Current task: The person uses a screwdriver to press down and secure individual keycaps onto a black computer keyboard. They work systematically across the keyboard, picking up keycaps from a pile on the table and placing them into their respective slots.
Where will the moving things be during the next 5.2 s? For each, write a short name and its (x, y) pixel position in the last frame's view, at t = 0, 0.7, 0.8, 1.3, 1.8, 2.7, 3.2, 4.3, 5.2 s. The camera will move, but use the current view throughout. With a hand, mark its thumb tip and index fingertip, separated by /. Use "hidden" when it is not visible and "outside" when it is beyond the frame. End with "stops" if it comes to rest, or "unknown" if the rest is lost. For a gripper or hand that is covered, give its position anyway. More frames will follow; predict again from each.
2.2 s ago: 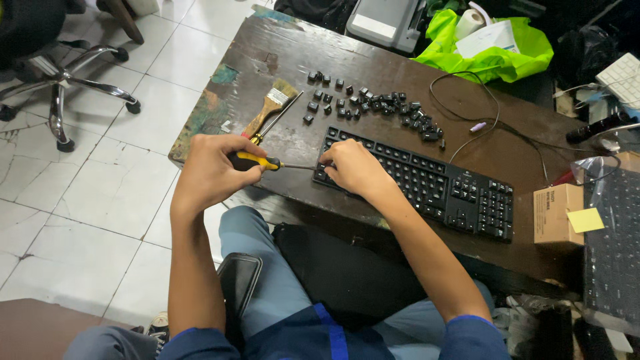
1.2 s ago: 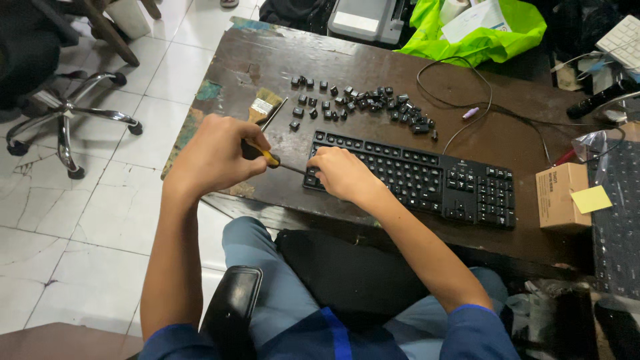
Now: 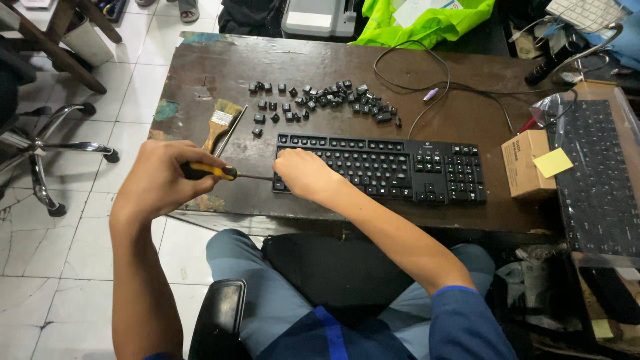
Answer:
yellow and black screwdriver: (227, 173) (219, 186) (224, 183) (224, 181) (222, 184) (220, 184) (249, 151) (231, 174) (239, 185)
wide black keycap: hidden hidden hidden hidden hidden (283, 173) (338, 119) (326, 118) (326, 118)
left hand: (215, 177)/(225, 166) (209, 197)/(209, 181) (212, 193)/(215, 178) (213, 192)/(215, 177) (211, 195)/(210, 177) (205, 189)/(202, 171) (235, 161)/(228, 151) (222, 181)/(214, 165) (226, 189)/(223, 177)
right hand: (294, 172)/(289, 175) (281, 179)/(286, 173) (279, 175)/(282, 171) (283, 183)/(281, 174) (286, 181)/(283, 173) (285, 179)/(284, 170) (339, 125)/(336, 116) (300, 179)/(298, 173) (300, 179)/(298, 176)

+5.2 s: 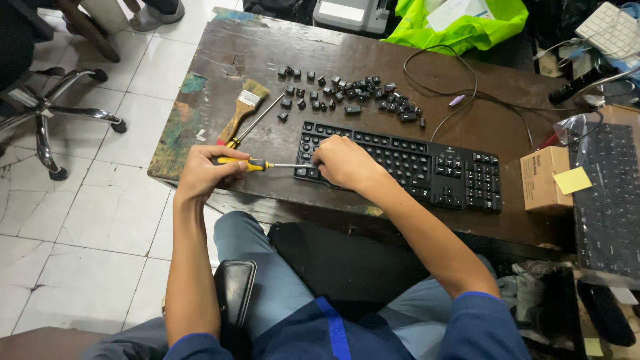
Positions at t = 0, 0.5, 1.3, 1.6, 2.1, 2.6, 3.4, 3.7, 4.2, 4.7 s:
yellow and black screwdriver: (261, 165) (263, 157) (285, 135) (284, 138) (275, 123) (274, 162) (276, 164) (276, 164) (284, 163) (284, 156)
small black keycap: hidden hidden (372, 126) (369, 109) stops
small black keycap: hidden hidden hidden hidden hidden hidden hidden hidden (335, 164) (386, 112)
left hand: (248, 167)/(246, 155) (248, 157)/(249, 144) (266, 141)/(262, 132) (266, 142)/(261, 134) (257, 136)/(252, 126) (256, 168)/(257, 151) (260, 169)/(258, 153) (257, 168)/(258, 153) (269, 169)/(270, 153) (265, 162)/(262, 149)
right hand: (322, 166)/(320, 163) (320, 165)/(319, 167) (369, 130)/(366, 125) (369, 114)/(365, 102) (372, 170)/(370, 155) (334, 166)/(331, 162) (334, 167)/(335, 165) (336, 169)/(334, 164) (336, 169)/(333, 164) (385, 117)/(382, 110)

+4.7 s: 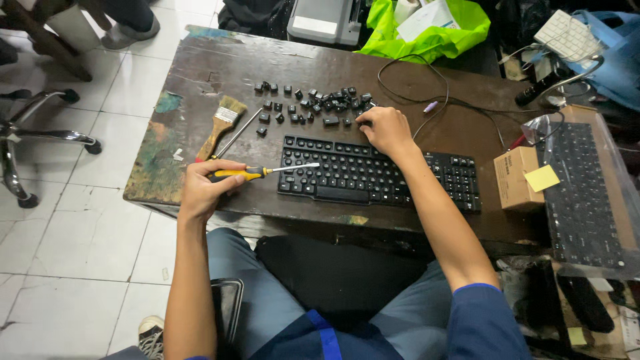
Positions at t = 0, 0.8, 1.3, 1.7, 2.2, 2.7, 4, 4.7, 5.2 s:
yellow and black screwdriver: (263, 172) (269, 176) (267, 175) (267, 175) (266, 182) (268, 183) (268, 177) (269, 184) (283, 192)
left hand: (245, 179)/(240, 166) (252, 181)/(254, 168) (250, 180)/(252, 167) (251, 182)/(254, 168) (245, 191)/(250, 174) (249, 187)/(254, 172) (251, 183)/(257, 164) (253, 192)/(256, 175) (271, 200)/(276, 186)
right hand: (362, 128)/(358, 121) (321, 184)/(319, 180) (325, 183)/(325, 184) (320, 180)/(318, 183) (324, 183)/(321, 178) (323, 182)/(324, 176) (324, 182)/(321, 178) (322, 183)/(319, 175) (327, 180)/(320, 178)

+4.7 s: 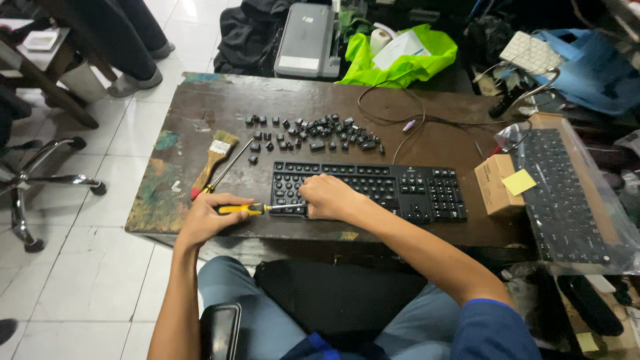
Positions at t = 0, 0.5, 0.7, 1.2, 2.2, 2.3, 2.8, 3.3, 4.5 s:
yellow and black screwdriver: (262, 208) (274, 213) (270, 211) (275, 200) (277, 173) (276, 173) (270, 179) (272, 202) (270, 204)
small black keycap: hidden (312, 200) (335, 166) (349, 149) stops
left hand: (248, 217)/(249, 200) (263, 221)/(267, 208) (256, 223)/(257, 207) (264, 212)/(262, 199) (276, 193)/(269, 186) (276, 193)/(269, 187) (264, 194)/(256, 176) (257, 210)/(259, 194) (257, 207)/(255, 192)
right hand: (313, 204)/(309, 197) (317, 200)/(310, 199) (338, 164)/(333, 163) (353, 155)/(351, 149) (447, 200)/(457, 187) (448, 202)/(455, 189) (354, 200)/(351, 196) (323, 201)/(320, 198) (321, 207)/(318, 202)

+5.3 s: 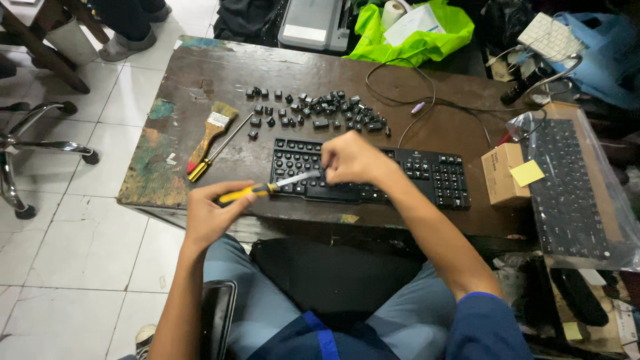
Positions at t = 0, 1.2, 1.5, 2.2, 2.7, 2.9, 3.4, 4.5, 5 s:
yellow and black screwdriver: (269, 188) (265, 138) (279, 139) (286, 184) (278, 183) (280, 183) (293, 185) (282, 176) (291, 183)
left hand: (254, 197)/(252, 184) (266, 161)/(256, 153) (280, 160)/(270, 151) (271, 193)/(272, 176) (263, 189)/(261, 173) (267, 190)/(264, 175) (279, 192)/(278, 177) (270, 183)/(267, 166) (277, 187)/(277, 172)
right hand: (331, 173)/(326, 167) (389, 170)/(393, 147) (396, 176)/(398, 154) (338, 185)/(336, 180) (333, 183)/(333, 179) (332, 181)/(332, 181) (334, 180)/(329, 180) (350, 171)/(345, 167) (343, 185)/(343, 183)

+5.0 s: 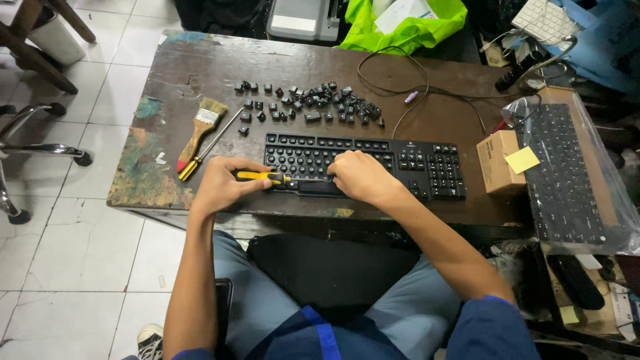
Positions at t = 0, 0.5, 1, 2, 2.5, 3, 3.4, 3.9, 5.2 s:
yellow and black screwdriver: (283, 179) (282, 181) (282, 186) (304, 200) (275, 142) (257, 133) (268, 138) (297, 178) (291, 181)
small black keycap: hidden hidden hidden (346, 161) (368, 121) hidden hidden hidden hidden
left hand: (269, 184)/(268, 168) (267, 185)/(265, 170) (270, 193)/(265, 180) (295, 212)/(287, 203) (268, 156)/(258, 149) (261, 157)/(247, 147) (268, 163)/(258, 153) (285, 187)/(283, 171) (279, 188)/(275, 172)
right hand: (337, 179)/(337, 177) (340, 179)/(334, 173) (340, 180)/(335, 172) (346, 167)/(341, 158) (373, 127)/(371, 124) (411, 144)/(416, 128) (429, 157)/(434, 141) (348, 181)/(347, 175) (345, 179)/(341, 175)

